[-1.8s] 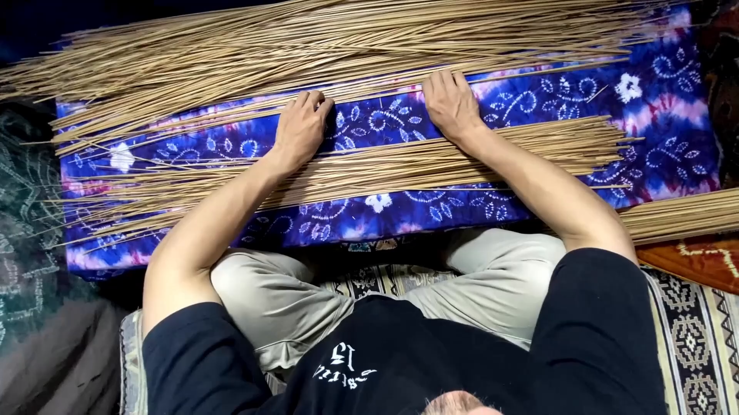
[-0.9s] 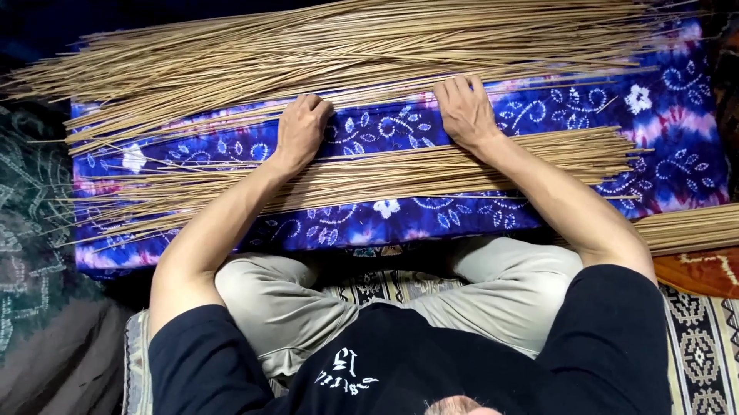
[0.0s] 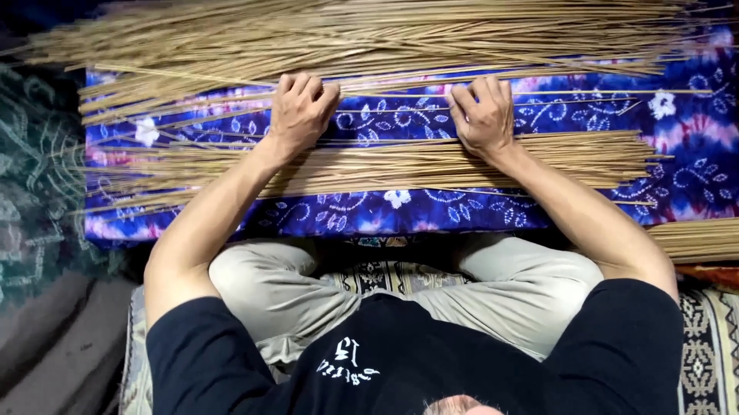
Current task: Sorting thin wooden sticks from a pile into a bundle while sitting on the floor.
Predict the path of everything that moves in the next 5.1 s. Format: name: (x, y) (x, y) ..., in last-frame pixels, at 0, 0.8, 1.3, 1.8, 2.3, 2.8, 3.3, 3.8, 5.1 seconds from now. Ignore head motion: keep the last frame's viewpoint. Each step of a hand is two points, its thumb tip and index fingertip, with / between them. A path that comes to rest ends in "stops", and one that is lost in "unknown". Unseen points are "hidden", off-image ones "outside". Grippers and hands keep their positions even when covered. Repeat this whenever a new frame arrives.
thin wooden stick: (421, 96) (399, 135) hidden hidden hidden hidden hidden hidden hidden
thin wooden stick: (404, 110) (404, 110) (404, 110) (405, 118) (407, 95) (389, 88) (394, 87) (392, 86) (379, 137)
left hand: (343, 92)/(332, 86) (369, 138)/(361, 138) (363, 140)/(356, 132) (348, 118)/(342, 111) (335, 95)/(337, 88) (327, 97)/(332, 83) (342, 101)/(345, 91) (342, 104)/(347, 91) (360, 136)/(356, 133)
right hand: (449, 93)/(456, 95) (426, 135)/(430, 134) (424, 134)/(429, 130) (455, 108)/(455, 114) (465, 99)/(457, 96) (486, 77)/(485, 71) (433, 92)/(432, 67) (439, 89)/(425, 69) (424, 144)/(430, 138)

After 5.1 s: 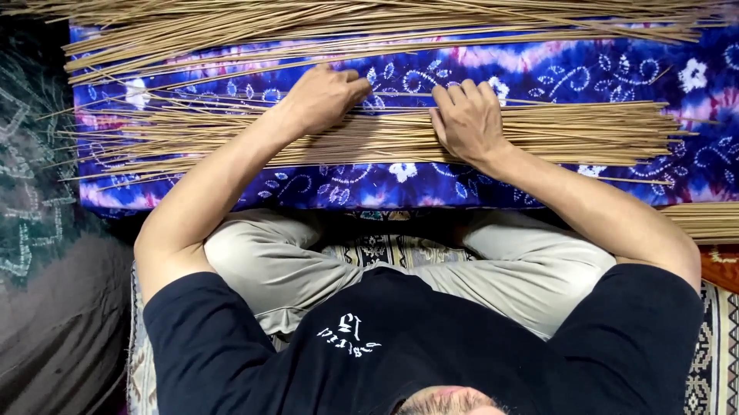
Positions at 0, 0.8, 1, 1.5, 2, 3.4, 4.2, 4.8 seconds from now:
thin wooden stick: hidden hidden hidden (395, 48) (404, 48) (423, 51) (372, 48) (393, 110)
left hand: (366, 93)/(361, 89) (367, 85)/(357, 73) (356, 73)/(352, 53) (353, 67)/(345, 55) (334, 57)/(339, 50) (329, 49)/(316, 48) (338, 46)/(352, 30) (389, 115)/(382, 109)
right hand: (435, 103)/(442, 96) (428, 86)/(434, 81) (438, 68)/(440, 46) (437, 68)/(442, 41) (455, 46)/(458, 44) (467, 37)/(476, 54) (452, 48)/(457, 50) (421, 114)/(417, 110)

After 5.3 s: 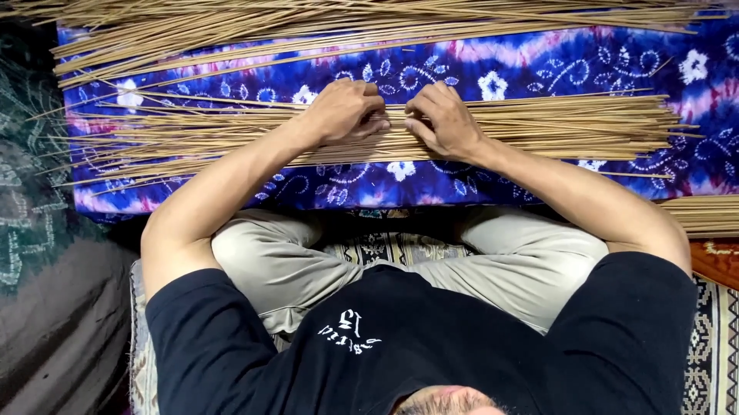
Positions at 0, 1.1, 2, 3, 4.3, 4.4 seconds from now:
thin wooden stick: hidden hidden (412, 26) (384, 45) hidden hidden
left hand: (386, 124)/(374, 112) (351, 0)/outside (331, 9)/outside (342, 42)/(340, 27) (367, 28)/(363, 15) (369, 19)/(361, 1)
right hand: (405, 119)/(410, 112) outside/(471, 1) outside (467, 54)/(476, 58) (467, 36)/(468, 30) (466, 26)/(470, 17)

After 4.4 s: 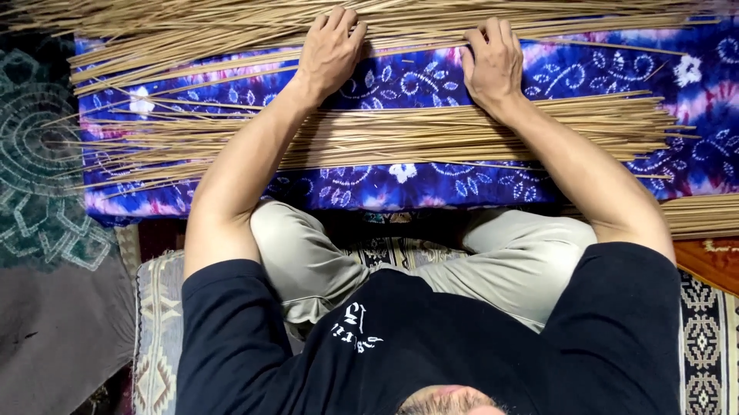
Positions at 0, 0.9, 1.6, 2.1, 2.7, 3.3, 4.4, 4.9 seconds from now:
thin wooden stick: (410, 45) (413, 49) (399, 117) hidden hidden hidden hidden hidden
thin wooden stick: hidden hidden hidden hidden (397, 57) (404, 64) (385, 59) (394, 96)
left hand: (365, 39)/(356, 22) (343, 50)/(350, 37) (371, 132)/(364, 123) (364, 93)/(355, 90) (341, 70)/(343, 63) (342, 67)/(340, 62) (343, 59)/(340, 48) (381, 107)/(378, 89)
right hand: (463, 45)/(467, 37) (477, 40)/(475, 37) (449, 120)/(465, 120) (455, 81)/(458, 81) (452, 52)/(449, 55) (470, 60)/(456, 54) (458, 56)/(462, 51) (415, 93)/(415, 91)

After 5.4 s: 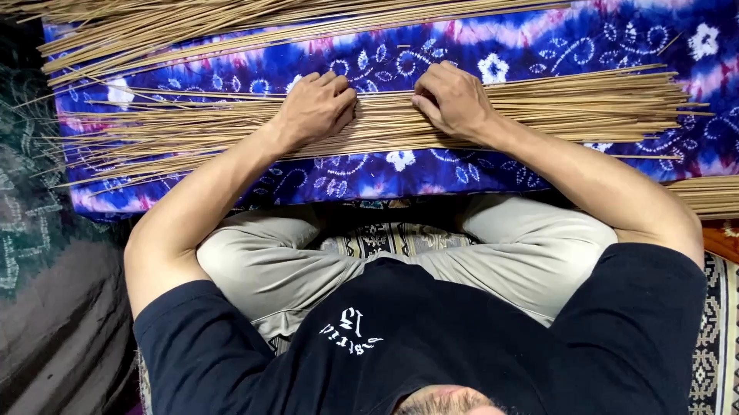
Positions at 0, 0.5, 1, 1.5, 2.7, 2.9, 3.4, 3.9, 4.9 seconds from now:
thin wooden stick: hidden hidden (348, 37) (347, 49) (340, 96) hidden hidden hidden hidden
left hand: (354, 106)/(346, 93) (362, 70)/(350, 48) (351, 64)/(335, 38) (331, 57)/(327, 43) (378, 105)/(367, 96) (378, 102)/(364, 96) (357, 56)/(340, 34) (351, 60)/(337, 28) (320, 50)/(323, 34)
right hand: (415, 93)/(423, 94) (428, 50)/(430, 36) (440, 42)/(442, 30) (451, 33)/(448, 42) (430, 97)/(439, 99) (421, 96)/(438, 96) (435, 42)/(445, 19) (441, 42)/(445, 19) (445, 13)/(443, 10)

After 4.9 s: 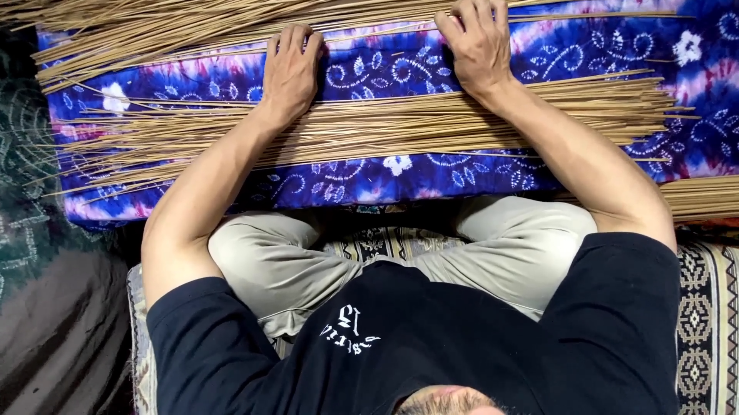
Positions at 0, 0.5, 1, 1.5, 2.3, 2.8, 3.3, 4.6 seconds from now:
thin wooden stick: (387, 31) (376, 27) (392, 70) (390, 97) hidden hidden hidden hidden
thin wooden stick: hidden hidden hidden (400, 26) (400, 41) (397, 36) (387, 26) hidden
left hand: (313, 53)/(316, 37) (296, 23)/outside (350, 73)/(352, 69) (349, 103)/(354, 100) (333, 62)/(326, 35) (302, 58)/(309, 43) (321, 27)/(319, 10) (318, 102)/(286, 93)
right hand: (444, 19)/(442, 15) (462, 14)/(451, 11) (442, 65)/(440, 69) (418, 102)/(420, 103) (468, 39)/(470, 38) (464, 24)/(461, 24) (472, 30)/(465, 25) (444, 94)/(472, 91)

